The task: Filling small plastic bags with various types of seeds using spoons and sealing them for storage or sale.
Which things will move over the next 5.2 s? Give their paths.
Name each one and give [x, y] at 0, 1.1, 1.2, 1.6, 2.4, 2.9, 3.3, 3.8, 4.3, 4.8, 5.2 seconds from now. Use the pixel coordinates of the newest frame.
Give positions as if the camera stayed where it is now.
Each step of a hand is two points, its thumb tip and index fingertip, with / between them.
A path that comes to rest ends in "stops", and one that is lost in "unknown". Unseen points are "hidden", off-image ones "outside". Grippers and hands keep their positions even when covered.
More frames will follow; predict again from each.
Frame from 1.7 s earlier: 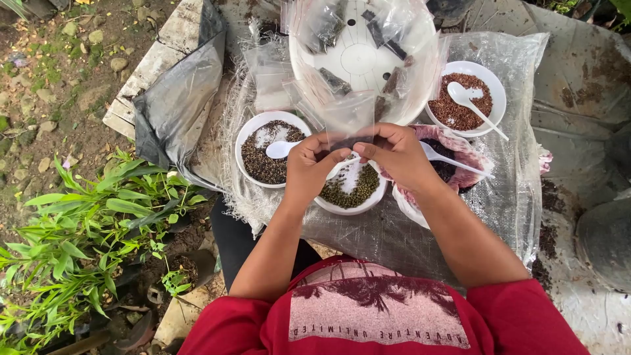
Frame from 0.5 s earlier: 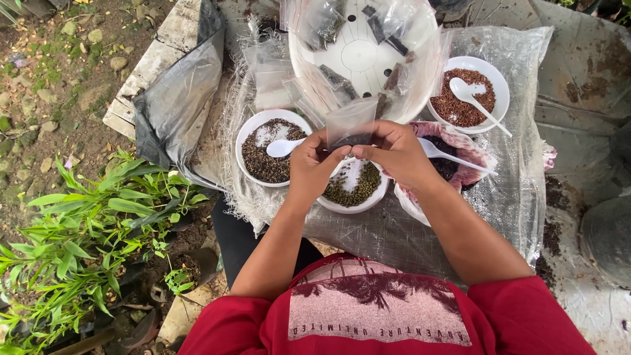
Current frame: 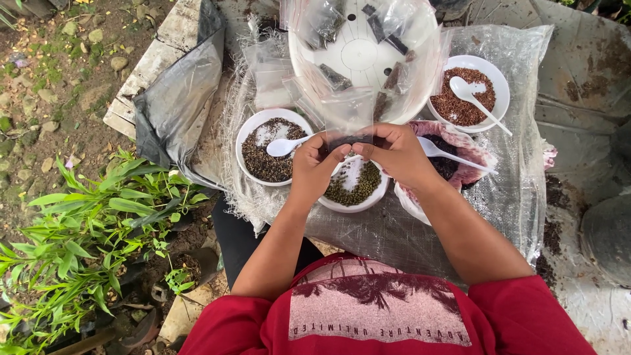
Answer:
small zip bag of black seeds: [350, 125] [367, 137] [366, 139] [353, 147] [347, 150] [344, 150] [347, 147] [349, 144] [346, 143] [353, 143] [363, 79]
left hand: [347, 144]/[346, 138] [347, 152]/[347, 147] [345, 151]/[345, 148] [346, 148]/[346, 147] [346, 145]/[348, 144] [341, 144]/[341, 141] [336, 142]/[336, 140] [320, 135]/[324, 132] [332, 144]/[334, 141] [331, 158]/[332, 141] [312, 160]/[325, 149]
right hand: [356, 152]/[356, 141] [359, 150]/[358, 140] [359, 151]/[358, 141] [356, 151]/[356, 142] [355, 153]/[354, 144] [353, 153]/[353, 142] [360, 144]/[359, 136] [361, 144]/[361, 137] [353, 147]/[351, 138] [358, 133]/[352, 122] [385, 63]/[364, 53]

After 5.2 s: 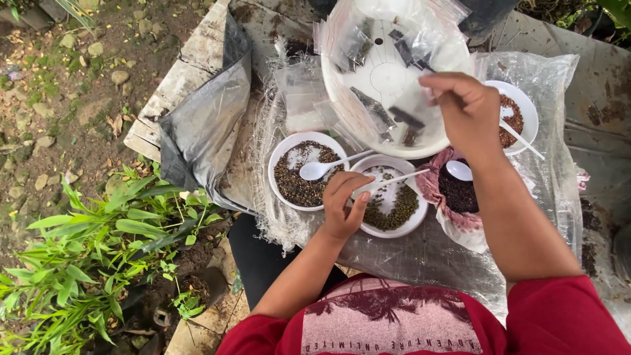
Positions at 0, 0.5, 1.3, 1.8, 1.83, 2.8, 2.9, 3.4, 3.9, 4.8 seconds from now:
small zip bag of black seeds: [412, 106] [413, 65] stops
small clear zip bag: hidden hidden hidden [302, 103] [302, 103] [315, 137] [327, 152] [347, 183] [362, 177] [382, 161]
left hand: [363, 189]/[375, 177] [367, 193]/[372, 182] [349, 193]/[342, 165] [351, 192]/[344, 166] [351, 192]/[344, 166] [352, 182]/[328, 161] [355, 180]/[323, 161] [364, 171]/[328, 156] [391, 189]/[354, 156] [356, 167]/[378, 132]
right hand: [438, 92]/[419, 84] [424, 47]/[410, 44] [314, 135]/[294, 114] [316, 126]/[288, 100] [315, 126]/[288, 100] [330, 142]/[325, 142] [336, 149]/[334, 151] [361, 172]/[347, 177] [383, 169]/[366, 167] [406, 158]/[388, 150]

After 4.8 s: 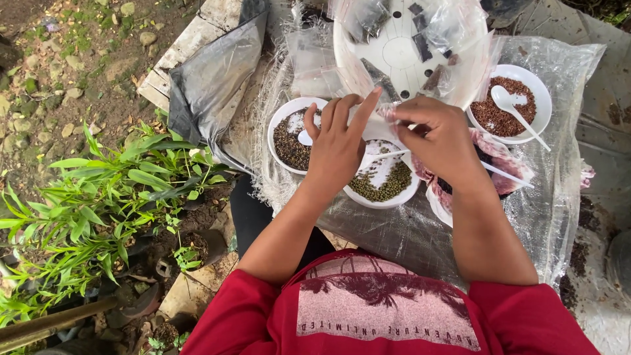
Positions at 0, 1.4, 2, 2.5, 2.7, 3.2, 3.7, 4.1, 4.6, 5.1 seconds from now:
small clear zip bag: [377, 125] [426, 99] [429, 101] [433, 114] [431, 113] [425, 110] [420, 107] [400, 101] [302, 116] [258, 128]
left hand: [352, 132]/[374, 92] [399, 102]/[418, 80] [402, 99]/[409, 89] [411, 91]/[420, 79] [423, 92]/[433, 62] [406, 104]/[434, 75] [414, 111]/[415, 76] [407, 118]/[396, 75] [316, 124]/[295, 90] [270, 131]/[249, 103]
right hand: [400, 124]/[383, 112] [424, 114]/[408, 104] [427, 113]/[414, 102] [435, 106]/[420, 97] [432, 112]/[423, 92] [427, 112]/[420, 95] [417, 111]/[417, 88] [403, 107]/[407, 80] [348, 144]/[336, 138] [327, 135]/[323, 134]

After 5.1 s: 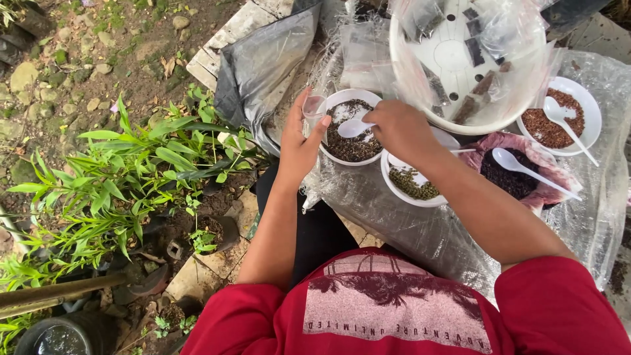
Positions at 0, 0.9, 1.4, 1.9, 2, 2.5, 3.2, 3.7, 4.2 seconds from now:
small clear zip bag: [314, 112] [314, 123] [317, 123] [320, 124] [321, 125] [343, 121] [334, 117] [345, 113] [359, 105]
white plastic spoon: [357, 126] [371, 150] [369, 113] [352, 134] [357, 132] [390, 114] [368, 112] hidden hidden
left hand: [328, 116]/[308, 87] [325, 127]/[309, 102] [329, 127]/[312, 103] [333, 128]/[315, 104] [335, 130]/[315, 103] [354, 135]/[336, 98] [327, 109]/[342, 87] [321, 96]/[340, 93] [353, 126]/[348, 105]
right hand: [374, 129]/[369, 127] [389, 148]/[379, 143] [389, 119]/[383, 113] [362, 141]/[355, 134] [368, 137]/[361, 131] [400, 117]/[392, 107] [389, 125]/[380, 115] [354, 124]/[357, 123] [358, 132]/[362, 117]

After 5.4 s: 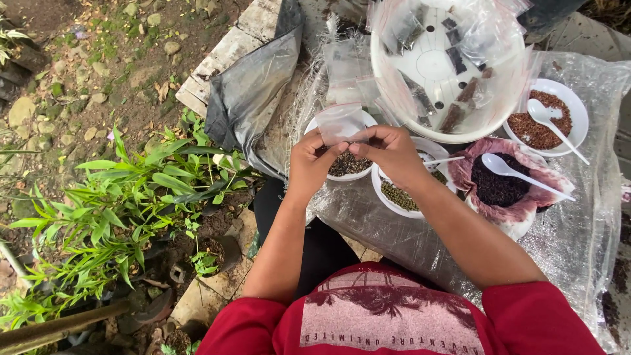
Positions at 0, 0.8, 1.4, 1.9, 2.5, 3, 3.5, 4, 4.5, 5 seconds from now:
small clear zip bag: [341, 124] [357, 129] [360, 139] [362, 156] [403, 95] stops
small clear zip bag: hidden hidden hidden hidden hidden hidden [350, 88] [348, 89] [350, 102] [406, 144]
left hand: [345, 145]/[343, 137] [351, 142]/[350, 135] [364, 137]/[363, 134] [368, 144]/[368, 139] [363, 160]/[354, 144] [349, 149]/[352, 142] [347, 149]/[352, 146] [347, 150]/[351, 146] [360, 149]/[335, 127] [432, 158]/[405, 111]
right hand: [349, 149]/[351, 140] [358, 153]/[362, 136] [370, 129]/[369, 124] [383, 153]/[375, 153] [410, 98]/[409, 87] [386, 88]/[393, 69] [368, 120]/[364, 122] [364, 117]/[354, 118] [362, 110]/[366, 104] [424, 139]/[428, 119]

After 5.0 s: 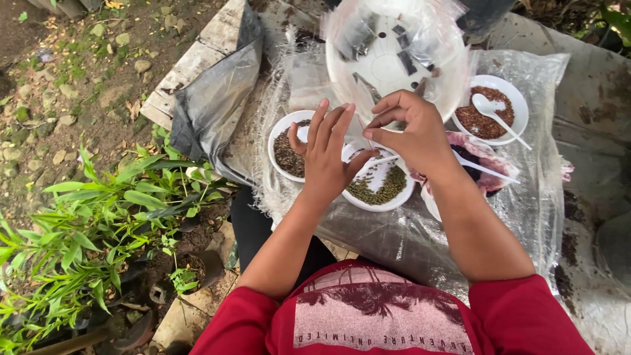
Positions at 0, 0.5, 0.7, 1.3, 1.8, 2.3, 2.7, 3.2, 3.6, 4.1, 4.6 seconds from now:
small clear zip bag: [355, 138] [398, 141] [410, 144] [422, 151] [440, 123] [425, 146] [429, 146] [428, 146] [415, 157] [422, 166] [425, 168]
white plastic spoon: [473, 165] [473, 165] [473, 165] [473, 165] [473, 165] [473, 165] [464, 162] [453, 159] [472, 163] [464, 171] [463, 142]
left hand: [382, 150]/[351, 107] [420, 160]/[395, 118] [429, 152]/[413, 118] [438, 166]/[427, 129] [377, 143]/[387, 103] [442, 160]/[438, 117] [439, 157]/[432, 121] [423, 154]/[416, 120] [408, 153]/[410, 132] [418, 160]/[422, 140] [421, 165]/[424, 143]
right hand: [370, 132]/[372, 113] [411, 147]/[407, 139] [422, 140]/[413, 137] [429, 151]/[416, 146] [464, 136]/[456, 122] [438, 140]/[425, 136] [446, 145]/[426, 137] [470, 170]/[467, 161] [495, 170]/[482, 163] [493, 169]/[473, 166] [489, 148]/[472, 141]

